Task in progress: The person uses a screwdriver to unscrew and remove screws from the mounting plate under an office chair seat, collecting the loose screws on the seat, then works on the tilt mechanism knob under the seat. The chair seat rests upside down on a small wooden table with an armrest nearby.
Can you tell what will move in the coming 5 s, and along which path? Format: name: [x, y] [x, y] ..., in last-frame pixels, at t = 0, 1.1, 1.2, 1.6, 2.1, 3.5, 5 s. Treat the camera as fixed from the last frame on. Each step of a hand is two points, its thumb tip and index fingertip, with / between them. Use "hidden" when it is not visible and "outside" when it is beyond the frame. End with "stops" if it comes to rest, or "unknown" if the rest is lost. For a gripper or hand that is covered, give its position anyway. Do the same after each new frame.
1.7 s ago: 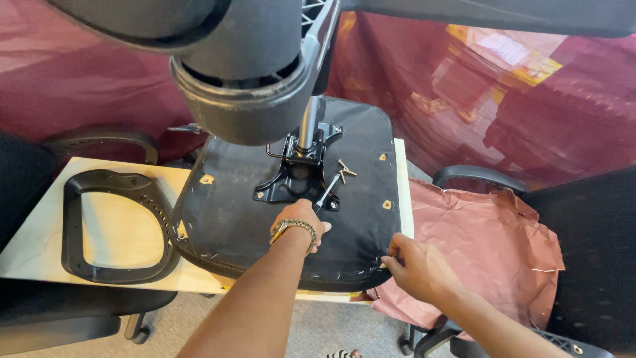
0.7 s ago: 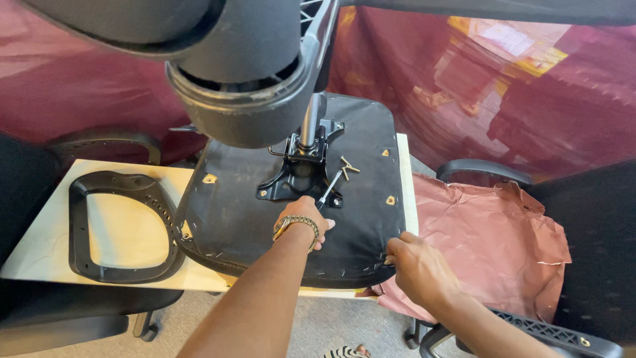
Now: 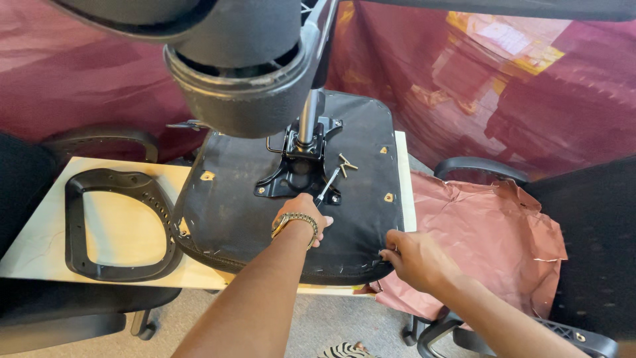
left hand: [330, 220]/[315, 216] [330, 220]/[313, 214] [329, 220]/[313, 212] [330, 219]/[314, 214] [330, 220]/[313, 213] [331, 219]/[311, 206] [328, 219]/[306, 201]

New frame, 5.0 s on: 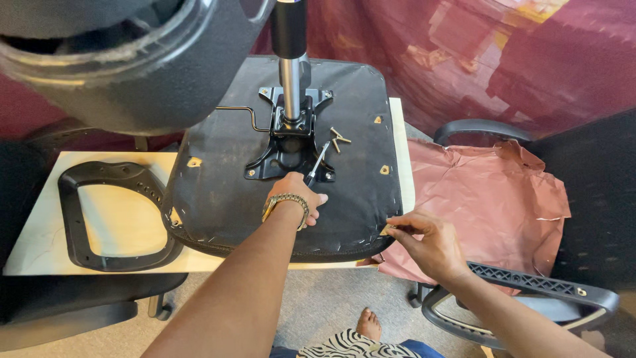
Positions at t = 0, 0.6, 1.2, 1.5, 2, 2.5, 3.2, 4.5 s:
brass screw: [389, 227] [387, 227] [390, 225] [388, 226] [392, 225] [393, 223] [393, 220] [401, 224]

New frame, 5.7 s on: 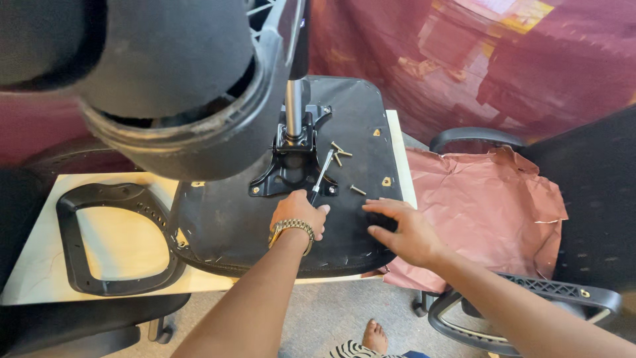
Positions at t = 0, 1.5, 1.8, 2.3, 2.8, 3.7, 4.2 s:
black-handled screwdriver: [316, 187] [413, 181] [384, 188] [338, 203] [333, 210] [357, 199] [339, 215]
office chair seat with base: [288, 179] [288, 179] [307, 166] [333, 173] [323, 173] [314, 174] [313, 173]
left hand: [326, 208]/[307, 199] [374, 204]/[376, 179] [331, 212]/[330, 178] [261, 223]/[236, 188] [252, 226]/[219, 180] [251, 217]/[217, 193] [241, 167]/[243, 147]
right hand: [375, 232]/[368, 208] [423, 223]/[411, 223] [403, 227]/[392, 226] [364, 235]/[352, 237] [356, 239]/[346, 243] [369, 228]/[367, 230] [353, 243]/[345, 249]

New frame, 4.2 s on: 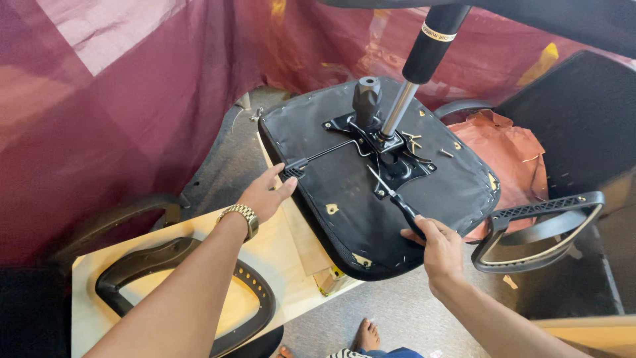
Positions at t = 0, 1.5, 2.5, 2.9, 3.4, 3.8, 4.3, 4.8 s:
black-handled screwdriver: [397, 201] [394, 206] [385, 229] [390, 222] [393, 232] [409, 221] [426, 221] [450, 196]
office chair seat with base: [380, 169] [374, 188] [369, 181] [366, 180] [366, 186] [368, 184] [363, 180] [360, 176]
left hand: [297, 180]/[281, 162] [356, 248]/[336, 234] [282, 199]/[247, 174] [282, 208]/[242, 187] [280, 218]/[244, 207] [287, 233]/[254, 224] [309, 230]/[301, 202] [351, 249]/[353, 214]
right hand: [421, 219]/[410, 227] [407, 227]/[417, 218] [400, 256]/[410, 236] [411, 251]/[415, 233] [414, 269]/[422, 244] [431, 253]/[438, 228] [449, 244]/[459, 228] [487, 198]/[516, 169]

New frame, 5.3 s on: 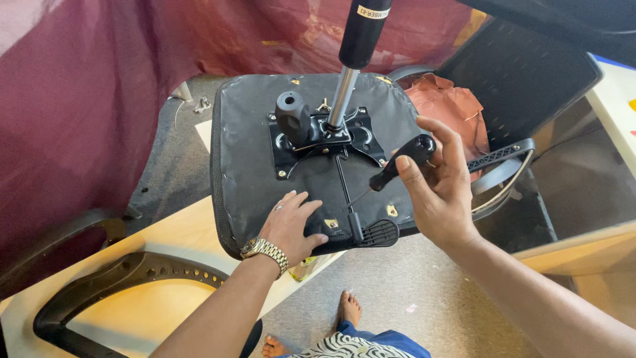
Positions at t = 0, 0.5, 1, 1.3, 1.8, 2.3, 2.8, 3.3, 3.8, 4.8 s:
black-handled screwdriver: [386, 175] [371, 190] [368, 188] [366, 191] [363, 196] [362, 193] [367, 195] [366, 191] [364, 195] [349, 195]
right hand: [403, 162]/[420, 128] [385, 177]/[391, 144] [375, 177]/[376, 143] [373, 182]/[370, 154] [373, 187]/[369, 159] [373, 190]/[365, 160] [379, 192]/[370, 165] [377, 181]/[372, 157] [378, 186]/[372, 162] [350, 191]/[343, 161]

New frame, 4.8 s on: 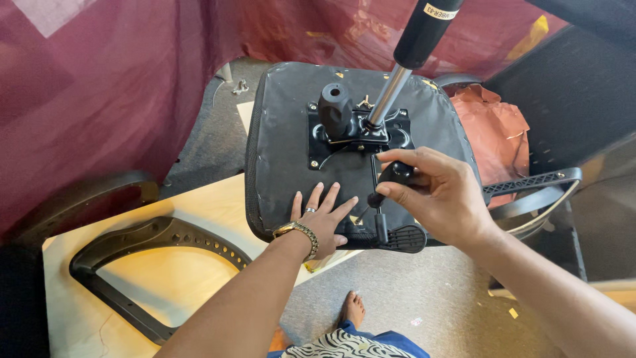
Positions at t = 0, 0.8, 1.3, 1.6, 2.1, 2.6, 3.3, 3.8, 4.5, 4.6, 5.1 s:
left hand: [343, 242]/[355, 200] [340, 241]/[361, 213] [335, 243]/[358, 221] [334, 244]/[356, 223] [328, 252]/[358, 219] [342, 250]/[359, 223] [339, 249]/[359, 221] [337, 251]/[359, 221] [354, 236]/[354, 224] [352, 239]/[354, 225] [350, 241]/[355, 223]
right hand: [382, 190]/[379, 158] [395, 182]/[387, 162] [387, 190]/[386, 164] [399, 187]/[393, 162] [402, 176]/[402, 140] [397, 179]/[398, 152] [407, 169]/[395, 154] [394, 182]/[392, 153] [398, 166]/[384, 146] [401, 168]/[385, 149] [400, 176]/[392, 154]

